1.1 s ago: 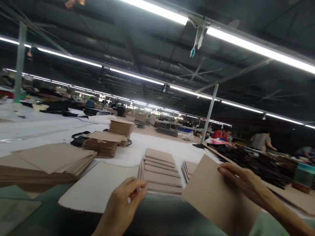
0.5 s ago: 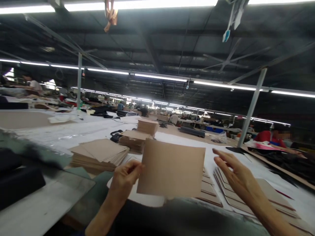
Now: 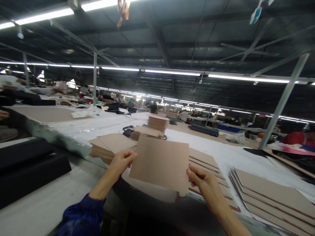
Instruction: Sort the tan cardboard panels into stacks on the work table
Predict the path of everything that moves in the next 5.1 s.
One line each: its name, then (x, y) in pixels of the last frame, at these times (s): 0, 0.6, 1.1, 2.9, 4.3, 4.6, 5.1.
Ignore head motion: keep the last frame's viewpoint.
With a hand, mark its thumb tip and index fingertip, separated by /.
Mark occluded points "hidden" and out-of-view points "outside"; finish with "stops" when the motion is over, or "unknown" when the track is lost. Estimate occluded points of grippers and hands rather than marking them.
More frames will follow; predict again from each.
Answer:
tan cardboard panel: (160, 163) (150, 174) (149, 140) hidden (158, 163) (158, 166) (158, 169)
white-faced panel: (155, 192) (155, 192) (155, 192) (162, 169) hidden hidden hidden
left hand: (139, 153)/(136, 159) (127, 164)/(126, 170) (119, 145)/(118, 147) unknown
right hand: (186, 169)/(182, 165) (179, 175)/(180, 173) (181, 143)/(184, 144) (151, 175)/(153, 172) (184, 160)/(188, 166) (178, 167)/(180, 171) (175, 171)/(180, 174)

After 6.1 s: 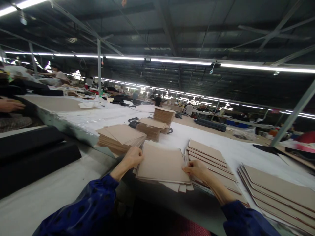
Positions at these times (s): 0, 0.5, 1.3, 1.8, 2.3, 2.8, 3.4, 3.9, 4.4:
tan cardboard panel: (163, 164) (163, 164) (163, 165) (163, 165) (162, 165) (163, 165) (164, 165) (163, 164) (175, 164)
left hand: (142, 157)/(142, 160) (142, 157)/(142, 160) (144, 158)/(141, 158) (144, 160)/(140, 161) (141, 160)/(139, 161) (143, 155)/(139, 157) (152, 163)/(148, 158) (152, 166)/(149, 156) (160, 167)/(154, 155)
right hand: (184, 168)/(189, 172) (185, 170)/(188, 173) (184, 169)/(188, 173) (184, 169)/(188, 173) (185, 171)/(188, 172) (185, 170)/(188, 171) (186, 171)/(188, 171) (187, 171)/(190, 172) (206, 159)/(192, 165)

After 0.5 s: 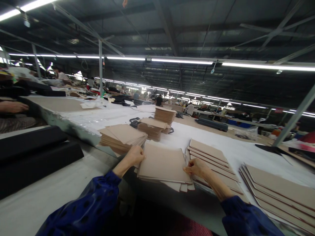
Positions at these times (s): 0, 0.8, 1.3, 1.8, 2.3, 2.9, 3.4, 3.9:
tan cardboard panel: (164, 164) (164, 164) (164, 165) (163, 165) (165, 165) (165, 164) (164, 163) (176, 164)
left hand: (144, 156)/(144, 159) (145, 158)/(143, 158) (145, 159)/(141, 161) (143, 159)/(141, 160) (144, 155)/(140, 156) (153, 163)/(150, 157) (153, 165)/(150, 155) (162, 167)/(155, 154)
right hand: (186, 170)/(189, 172) (185, 169)/(189, 172) (185, 169)/(189, 173) (186, 170)/(189, 172) (186, 170)/(190, 171) (187, 171)/(190, 170) (188, 170)/(192, 171) (207, 158)/(193, 165)

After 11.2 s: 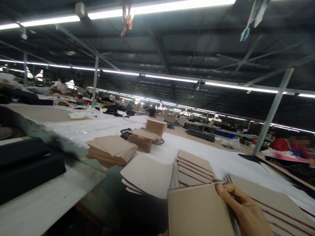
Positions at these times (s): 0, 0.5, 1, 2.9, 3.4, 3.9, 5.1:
tan cardboard panel: (199, 213) (201, 214) (195, 214) (188, 217) (192, 215) (187, 217) (187, 225)
right hand: (218, 187)/(222, 198) (218, 189)/(222, 199) (212, 184)/(215, 186) (221, 195)/(215, 197) (222, 198)/(215, 186) (220, 200)/(212, 193) (220, 205)/(211, 201)

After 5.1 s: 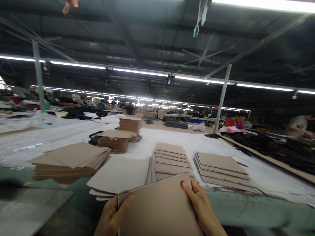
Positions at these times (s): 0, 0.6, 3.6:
tan cardboard panel: (158, 210) (177, 206) (210, 160)
left hand: (133, 196)/(136, 197) (163, 190)/(166, 186) (75, 163)/(80, 159)
right hand: (183, 182)/(178, 181) (162, 178)/(162, 173) (194, 163)/(194, 165)

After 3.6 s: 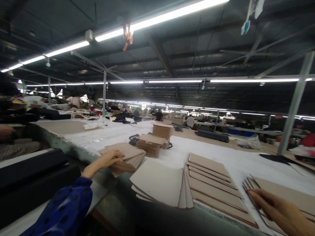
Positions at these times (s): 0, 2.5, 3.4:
tan cardboard panel: (125, 151) (158, 186) (158, 177)
left hand: (123, 159)/(125, 157) (130, 179)/(131, 172) (139, 166)/(141, 164)

